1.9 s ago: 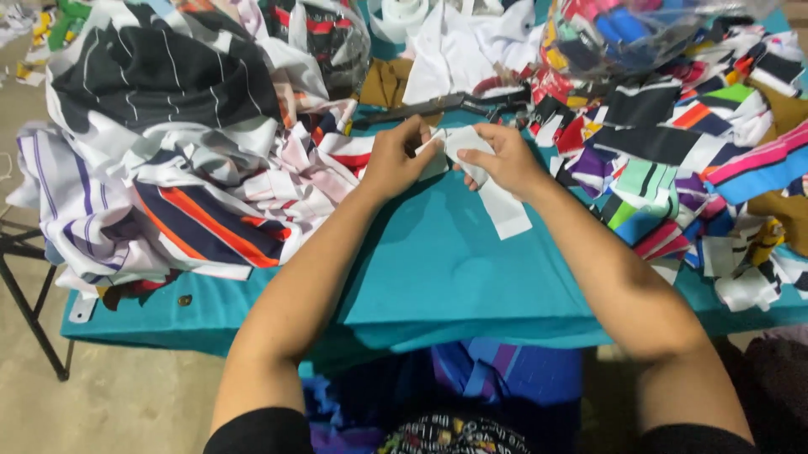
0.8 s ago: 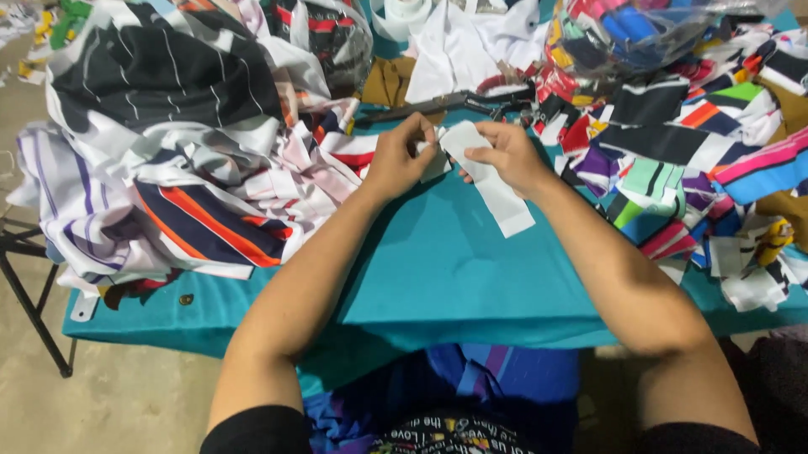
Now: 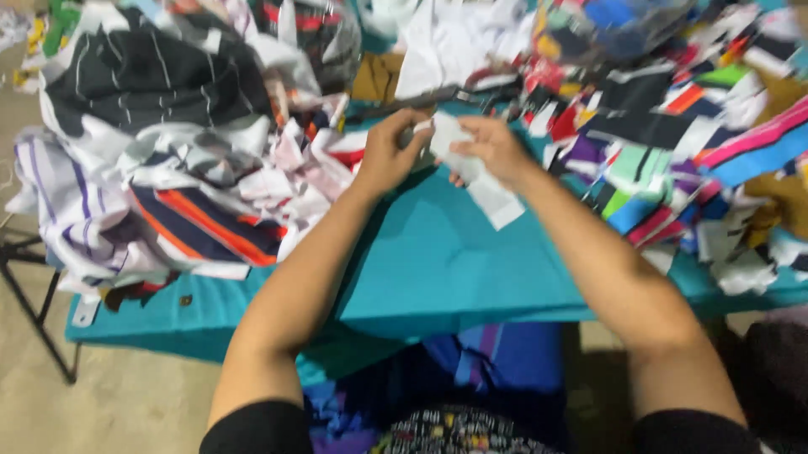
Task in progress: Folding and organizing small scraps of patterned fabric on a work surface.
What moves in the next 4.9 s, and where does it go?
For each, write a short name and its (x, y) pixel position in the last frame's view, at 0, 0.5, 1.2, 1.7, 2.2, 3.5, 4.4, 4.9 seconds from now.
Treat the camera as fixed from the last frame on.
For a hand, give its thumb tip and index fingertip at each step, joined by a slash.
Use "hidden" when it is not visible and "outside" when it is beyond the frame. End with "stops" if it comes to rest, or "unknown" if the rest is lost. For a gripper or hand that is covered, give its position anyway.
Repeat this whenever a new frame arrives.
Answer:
black and white fabric strip: (470, 161) (457, 151) (439, 136) (448, 132) (451, 133) (475, 115) (452, 146) (450, 145)
left hand: (433, 129)/(432, 124) (432, 143)/(426, 145) (410, 128)/(409, 135) (416, 115)/(412, 119) (435, 123)/(436, 102) (400, 116)/(397, 122) (448, 145)/(448, 126) (444, 140)/(443, 137)
right hand: (448, 149)/(439, 130) (453, 156)/(433, 133) (470, 150)/(475, 132) (478, 117)/(481, 117) (474, 129)/(476, 110) (542, 93)/(540, 86) (472, 152)/(462, 134) (463, 144)/(463, 142)

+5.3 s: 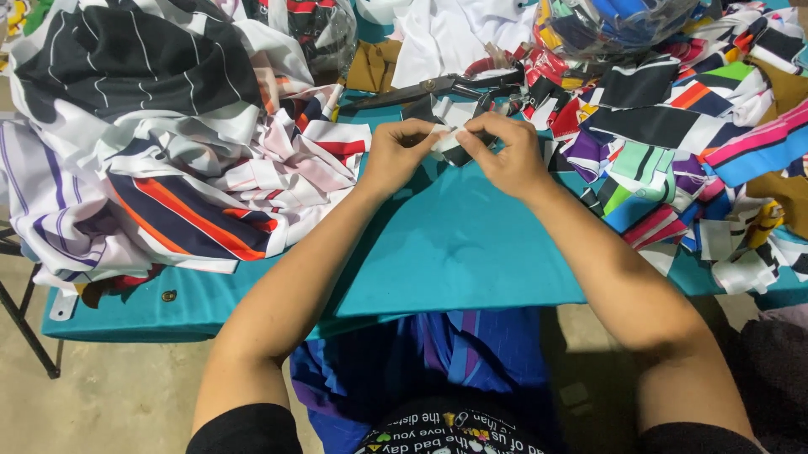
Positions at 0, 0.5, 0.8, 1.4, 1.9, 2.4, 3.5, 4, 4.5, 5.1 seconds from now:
black and white fabric strip: (448, 136) (450, 138) (450, 140) (450, 148) (441, 134) (445, 148) (466, 130) (474, 139) (475, 141) (477, 151)
left hand: (444, 132)/(450, 130) (442, 131)/(448, 144) (458, 154)/(460, 146) (445, 150)/(459, 142) (371, 60)/(398, 57) (349, 84)/(364, 92) (377, 152)/(384, 143) (396, 160)/(399, 158) (393, 161)/(397, 159) (401, 154)/(391, 148)
right hand: (456, 130)/(460, 135) (457, 134)/(455, 143) (460, 133)/(459, 143) (453, 165)/(451, 143) (484, 167)/(504, 173) (522, 192)/(513, 202) (550, 105)/(548, 95) (557, 99)/(561, 92) (560, 106)/(558, 96) (565, 107)/(563, 97)

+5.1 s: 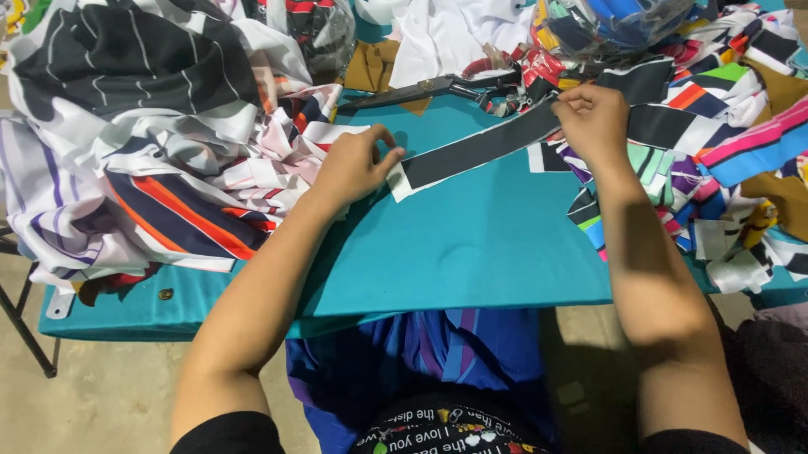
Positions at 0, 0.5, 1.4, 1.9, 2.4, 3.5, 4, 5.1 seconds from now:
black and white fabric strip: (477, 149) (477, 147) (417, 174) (410, 170) (412, 173) (398, 182) (420, 171) (413, 168)
left hand: (403, 151)/(393, 146) (396, 172)/(412, 174) (384, 164)/(402, 148) (391, 182)/(402, 174) (394, 179)/(403, 175) (390, 173)/(398, 165) (401, 171)/(399, 161) (425, 187)/(426, 166)
right hand: (564, 106)/(562, 96) (549, 101)/(552, 101) (433, 148)/(425, 145) (420, 151)/(414, 148) (421, 152)/(414, 147) (409, 166)/(402, 164) (442, 124)/(439, 123) (420, 162)/(402, 142)

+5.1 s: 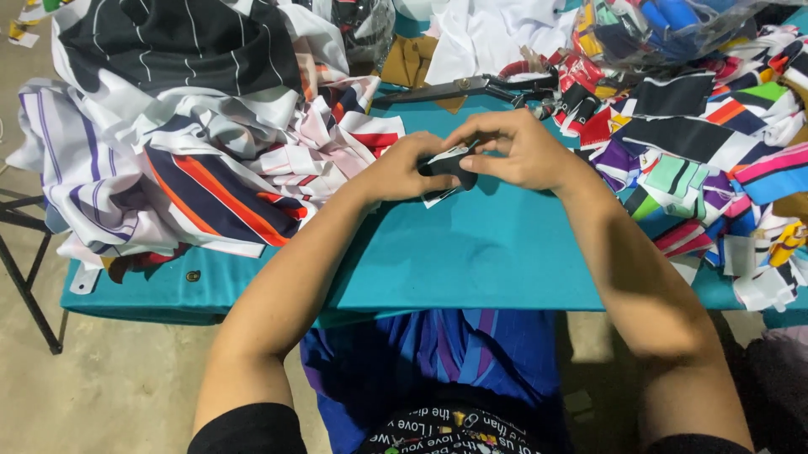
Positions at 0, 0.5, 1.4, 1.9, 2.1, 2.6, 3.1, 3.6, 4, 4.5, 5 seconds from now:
black and white fabric strip: (449, 166) (464, 141) (469, 148) (469, 146) (470, 144) (470, 149) (466, 150) (468, 151) (468, 152) (472, 147) (441, 153)
left hand: (459, 186)/(461, 165) (438, 146)/(442, 143) (432, 149)/(439, 136) (429, 150)/(436, 140) (429, 144)/(437, 135) (433, 150)/(438, 143) (434, 152)/(438, 146) (433, 152)/(439, 146) (433, 153)/(438, 147) (435, 146)/(435, 139) (437, 153)/(439, 147)
right hand: (460, 161)/(444, 139) (506, 136)/(500, 124) (504, 148)/(498, 140) (507, 146)/(501, 141) (510, 144)/(502, 138) (512, 147)/(501, 141) (507, 146)/(498, 140) (507, 150)/(496, 143) (508, 151)/(497, 142) (517, 143)/(507, 129) (450, 153)/(454, 156)

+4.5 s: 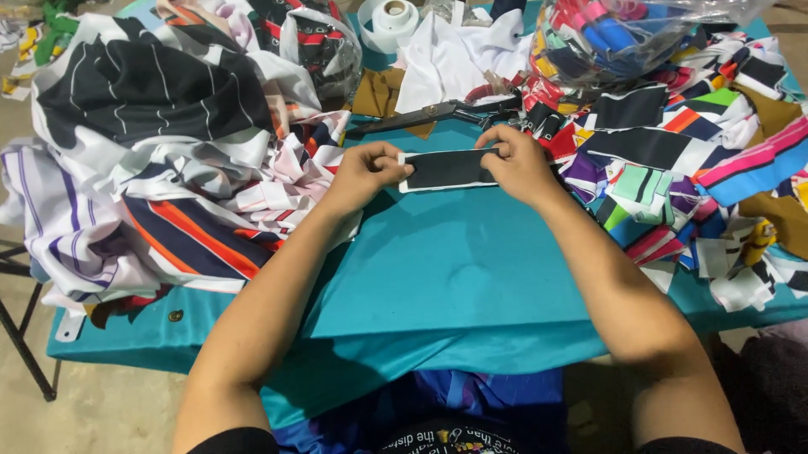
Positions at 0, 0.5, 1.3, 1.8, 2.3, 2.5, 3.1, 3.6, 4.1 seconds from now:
black and white fabric strip: (447, 169) (417, 177) (417, 175) (415, 175) (414, 177) (414, 175) (429, 175) stops
right hand: (491, 162)/(480, 149) (425, 178)/(429, 180) (429, 163)/(428, 179) (427, 172)/(419, 184) (430, 176)/(422, 177) (425, 180)/(418, 171) (429, 169)/(419, 168) (431, 174)/(422, 174) (444, 175)/(443, 175)

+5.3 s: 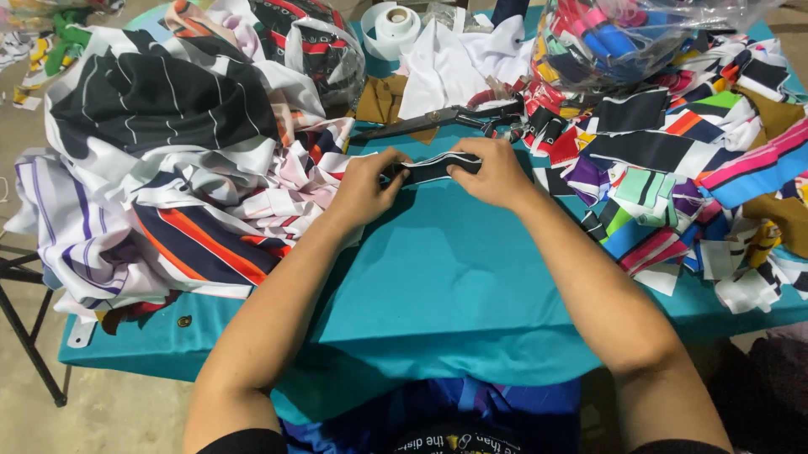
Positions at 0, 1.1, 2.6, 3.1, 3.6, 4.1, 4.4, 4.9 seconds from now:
black and white fabric strip: (433, 169) (427, 165) (433, 171) (414, 178) (430, 176) (430, 176) (435, 177) (437, 177)
left hand: (405, 172)/(411, 163) (400, 172)/(404, 163) (409, 178)/(412, 177) (415, 149)/(418, 175) (424, 186)/(426, 179) (420, 183)/(421, 176) stops
right hand: (454, 161)/(448, 162) (449, 156)/(444, 153) (459, 150)/(451, 149) (429, 168)/(414, 166) (443, 183)/(417, 152) (439, 178)/(434, 178) stops

